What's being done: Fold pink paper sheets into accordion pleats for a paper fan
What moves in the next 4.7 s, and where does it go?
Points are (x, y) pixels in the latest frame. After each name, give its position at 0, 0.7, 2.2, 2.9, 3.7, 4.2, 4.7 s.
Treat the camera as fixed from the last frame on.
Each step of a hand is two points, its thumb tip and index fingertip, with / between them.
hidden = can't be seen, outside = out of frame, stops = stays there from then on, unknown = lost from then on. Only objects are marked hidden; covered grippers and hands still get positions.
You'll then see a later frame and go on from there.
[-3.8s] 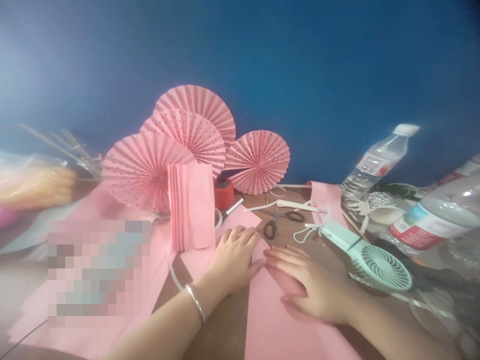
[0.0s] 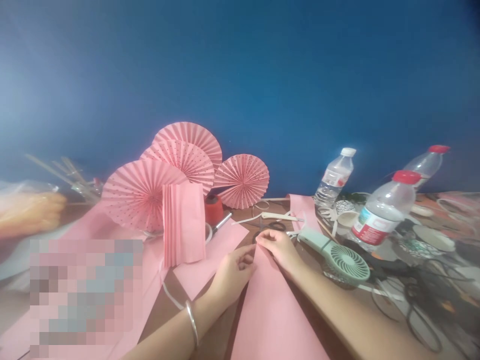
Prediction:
pink paper sheet with a diagonal fold: (271, 316) (270, 311) (271, 310) (271, 311) (269, 309) (267, 309) (267, 306)
right hand: (258, 238)/(258, 240) (257, 238)/(257, 238) (258, 237)/(259, 238) (257, 237)/(256, 240) (258, 236)/(257, 239) (263, 233)/(263, 233) (268, 225)/(266, 232)

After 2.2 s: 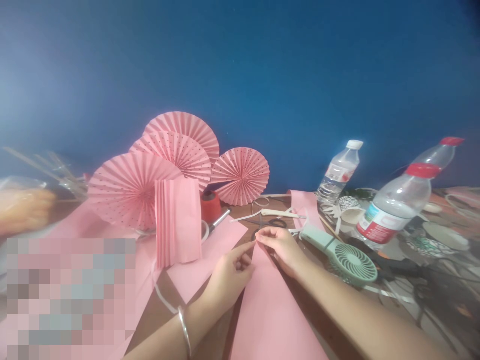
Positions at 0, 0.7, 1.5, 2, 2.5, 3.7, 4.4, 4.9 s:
pink paper sheet with a diagonal fold: (271, 316) (271, 318) (269, 316) (267, 316) (267, 312) (261, 308) (258, 312) (255, 311)
left hand: (252, 268)/(255, 243) (251, 266)/(254, 242) (250, 264)/(253, 244) (249, 265)/(256, 245) (250, 267)/(256, 247) (248, 255)/(250, 241) stops
right hand: (258, 236)/(259, 237) (257, 236)/(255, 240) (258, 236)/(257, 238) (263, 232)/(263, 232) (269, 224)/(266, 231) (263, 228)/(264, 234) (260, 236)/(258, 237) (263, 232)/(264, 236)

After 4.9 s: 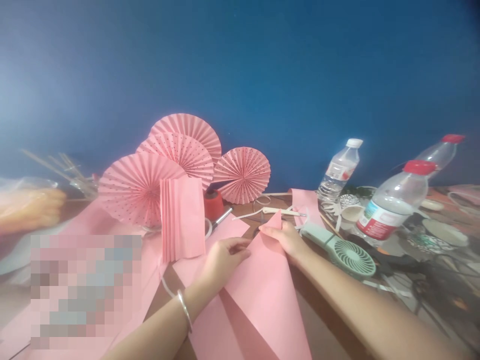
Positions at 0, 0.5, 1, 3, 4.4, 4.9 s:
pink paper sheet with a diagonal fold: (257, 302) (255, 302) (257, 298) (257, 281) (252, 265) (251, 260)
left hand: (250, 252)/(253, 242) (248, 249)/(250, 239) (246, 252)/(250, 241) (239, 242)/(237, 234) (226, 231)/(224, 226) (223, 230)/(220, 225)
right hand: (264, 228)/(265, 232) (263, 227)/(264, 230) (268, 220)/(269, 225) (269, 221)/(268, 230) (264, 227)/(268, 238) (265, 232)/(275, 239)

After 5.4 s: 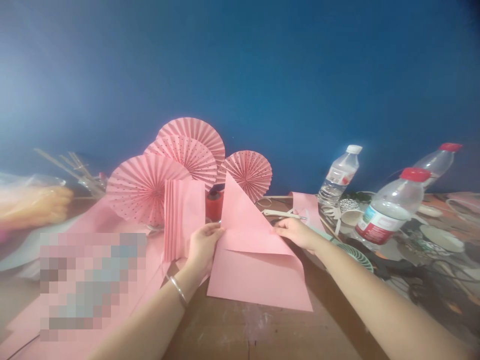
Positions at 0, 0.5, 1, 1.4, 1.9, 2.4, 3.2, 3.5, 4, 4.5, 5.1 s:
pink paper sheet with a diagonal fold: (251, 255) (248, 246) (244, 242) (242, 238) (242, 238) (243, 285) (228, 311) (233, 311) (230, 322) (226, 325) (227, 320)
left hand: (226, 230)/(221, 225) (220, 227)/(216, 224) (217, 226)/(212, 223) (214, 224)/(209, 223) (215, 224)/(212, 222) (233, 250)/(235, 241) (227, 267)/(237, 264) (236, 273)/(260, 266) (250, 292)/(281, 294) (245, 293)/(284, 296) (251, 273)/(284, 263)
right hand: (272, 229)/(274, 237) (270, 228)/(282, 237) (274, 228)/(288, 236) (276, 226)/(287, 235) (279, 235)/(290, 241) (275, 234)/(277, 241) (294, 259)/(293, 267) (295, 260)/(298, 269) (295, 262)/(292, 255) (292, 256)/(296, 236) (290, 264)/(274, 252)

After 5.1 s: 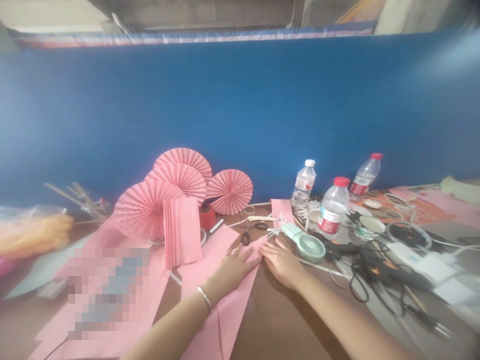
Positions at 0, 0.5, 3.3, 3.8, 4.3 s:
pink paper sheet with a diagonal fold: (221, 305) (218, 298) (254, 304) (258, 292) (248, 260)
left hand: (238, 268)/(263, 257) (223, 316)/(252, 301) unknown
right hand: (268, 257)/(257, 250) (267, 256)/(257, 248) (260, 277)/(254, 257) (267, 262)/(261, 243) (275, 243)/(272, 236)

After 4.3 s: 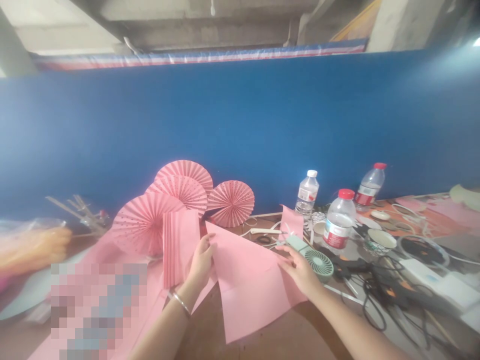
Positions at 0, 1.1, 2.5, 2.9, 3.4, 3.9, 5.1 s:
pink paper sheet with a diagonal fold: (251, 280) (253, 259) (247, 279) (260, 305) (256, 313) (262, 318) (266, 302)
left hand: (216, 245)/(216, 236) (230, 260)/(230, 249) (231, 293)/(223, 291) (237, 320)/(244, 321) (208, 304)/(220, 294) (219, 304)/(226, 303) (230, 315)/(236, 287)
right hand: (280, 260)/(276, 252) (282, 259)/(280, 252) (270, 290)/(263, 265) (271, 308)/(265, 304) (267, 331)/(256, 312) (263, 325)/(255, 316) (250, 316)/(238, 290)

